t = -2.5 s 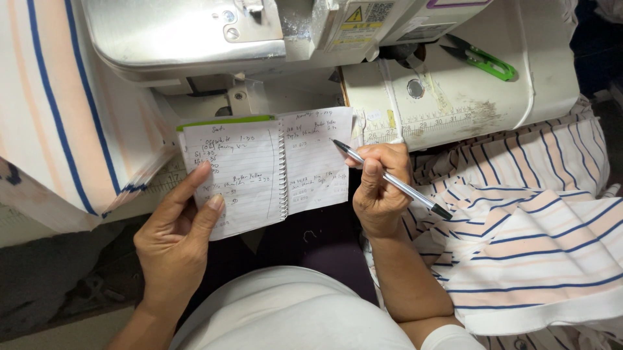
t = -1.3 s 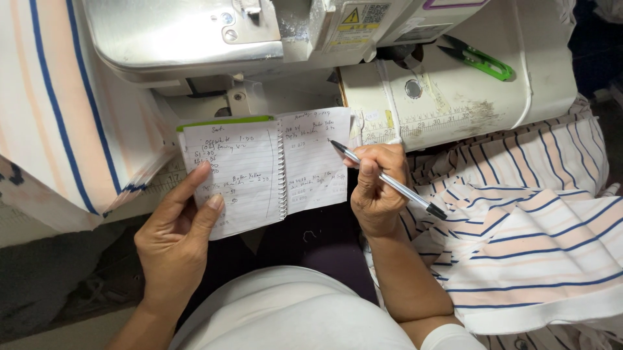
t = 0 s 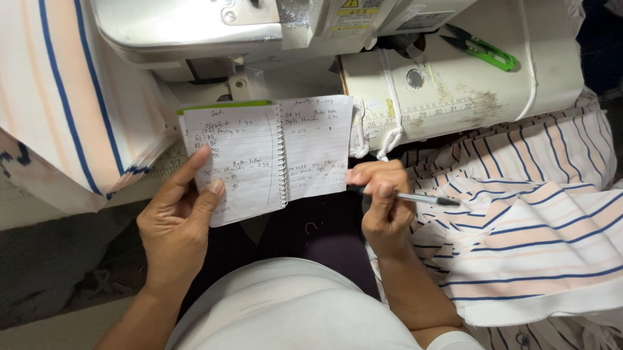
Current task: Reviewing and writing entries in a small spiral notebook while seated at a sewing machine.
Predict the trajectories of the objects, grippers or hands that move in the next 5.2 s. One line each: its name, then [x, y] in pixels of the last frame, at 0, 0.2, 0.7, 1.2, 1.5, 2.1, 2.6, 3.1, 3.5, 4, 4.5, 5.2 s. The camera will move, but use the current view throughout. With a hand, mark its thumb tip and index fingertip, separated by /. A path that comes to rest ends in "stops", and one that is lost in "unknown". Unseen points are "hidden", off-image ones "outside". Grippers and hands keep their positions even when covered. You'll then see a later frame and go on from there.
ballpoint pen with black cap: [407, 195] [418, 188] [411, 186] [370, 179] [364, 190] [365, 192] [369, 188] [370, 192] [372, 190] [372, 191] [379, 193] [363, 188]
right hand: [385, 185]/[368, 190] [401, 182]/[378, 186] [387, 185]/[381, 172] [354, 184]/[360, 163] [343, 186]/[355, 165] [345, 190]/[355, 183] [345, 187]/[355, 173] [346, 186]/[352, 172] [348, 186]/[352, 171] [348, 187]/[351, 172] [353, 184]/[353, 188] [340, 186]/[348, 168]

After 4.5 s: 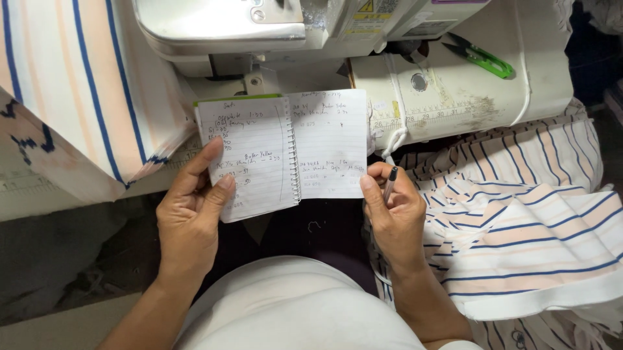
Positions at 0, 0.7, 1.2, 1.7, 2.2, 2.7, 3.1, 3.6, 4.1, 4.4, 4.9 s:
ballpoint pen with black cap: [388, 187] [371, 183] [379, 186] [391, 189] [392, 189] [398, 192] [398, 189] [398, 189] [399, 190] [399, 193] [312, 223]
left hand: [231, 182]/[215, 144] [231, 182]/[215, 144] [231, 181]/[216, 143] [231, 182]/[216, 144] [231, 182]/[215, 144] [227, 182]/[216, 142] [226, 187]/[214, 143] [227, 185]/[215, 142] [225, 185]/[213, 143] [225, 185]/[213, 143] [228, 182]/[229, 152]
right hand: [364, 178]/[364, 182] [349, 181]/[358, 164] [357, 179]/[361, 166] [367, 178]/[364, 166] [367, 179]/[364, 167] [372, 180]/[371, 168] [373, 176]/[371, 165] [374, 176]/[371, 165] [374, 176]/[372, 164] [373, 180]/[368, 170] [292, 211]/[285, 193]

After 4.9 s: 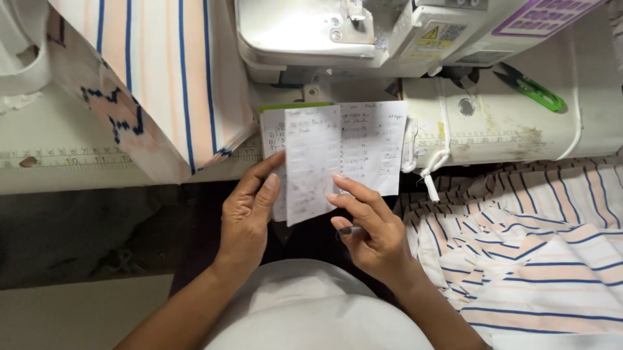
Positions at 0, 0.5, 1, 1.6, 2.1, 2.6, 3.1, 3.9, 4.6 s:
ballpoint pen with black cap: [352, 229] [331, 239] [404, 203] [411, 194] [411, 196] [417, 192] stops
left hand: [276, 181]/[279, 153] [281, 181]/[272, 151] [277, 179]/[262, 142] [278, 180]/[262, 139] [277, 180]/[261, 140] [276, 179]/[260, 138] [276, 180]/[259, 137] [295, 217]/[276, 148] [294, 214]/[276, 146]
right hand: [333, 216]/[329, 198] [315, 226]/[306, 214] [385, 188]/[378, 184] [386, 186]/[403, 172] [389, 184]/[400, 186] [393, 184]/[402, 191] [394, 185]/[401, 200] [398, 187]/[405, 208] [398, 190]/[398, 190]

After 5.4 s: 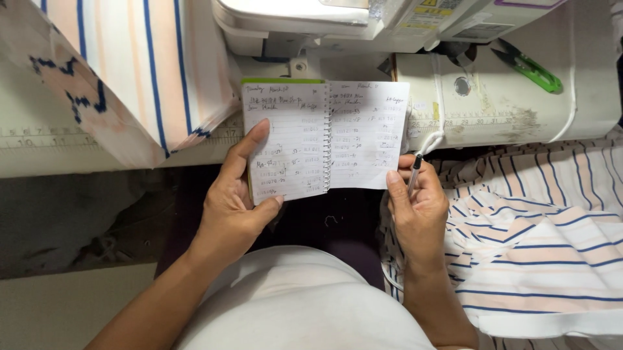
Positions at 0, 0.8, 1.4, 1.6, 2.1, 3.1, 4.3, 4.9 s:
ballpoint pen with black cap: [414, 177] [419, 177] [419, 180] [419, 180] [420, 179] [322, 216] hidden hidden
left hand: [284, 198]/[265, 124] [282, 197]/[263, 125] [283, 197]/[265, 126] [284, 198]/[265, 125] [284, 198]/[265, 124] [274, 175]/[264, 129] [256, 153]/[267, 141] [265, 160]/[265, 137]
right hand: [393, 173]/[395, 164] [397, 174]/[394, 167] [397, 175]/[393, 168] [398, 175]/[392, 168] [397, 175]/[395, 180] [308, 211]/[301, 201] [515, 240]/[528, 242] unknown

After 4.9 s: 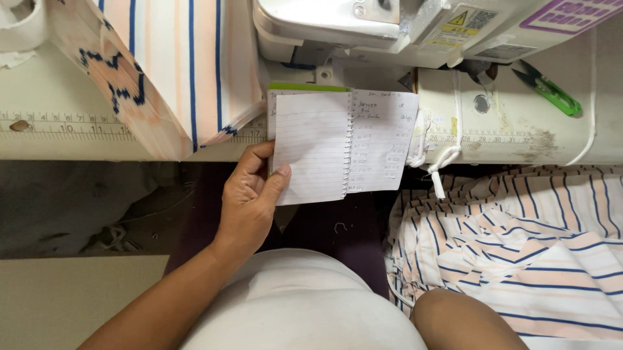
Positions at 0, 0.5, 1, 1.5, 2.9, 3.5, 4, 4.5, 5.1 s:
ballpoint pen with black cap: hidden [525, 304] [410, 189] [415, 194] [420, 194] stops
left hand: [286, 165]/[287, 143] [287, 166]/[285, 138] [286, 168]/[270, 123] [283, 169]/[268, 123] [283, 171]/[267, 125] [281, 172]/[265, 126] [280, 171]/[263, 119] [280, 173]/[282, 134] [280, 174]/[283, 133]

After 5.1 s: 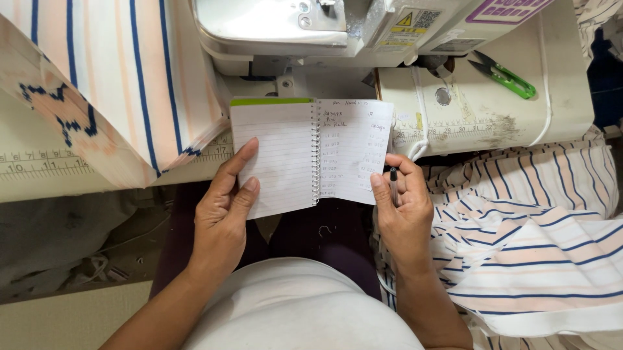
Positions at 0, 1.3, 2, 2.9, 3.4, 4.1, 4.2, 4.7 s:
left hand: [250, 183]/[248, 142] [249, 183]/[247, 143] [250, 183]/[247, 143] [246, 181]/[246, 142] [250, 181]/[247, 140] [264, 186]/[249, 139] [263, 186]/[249, 139] [258, 183]/[248, 139]

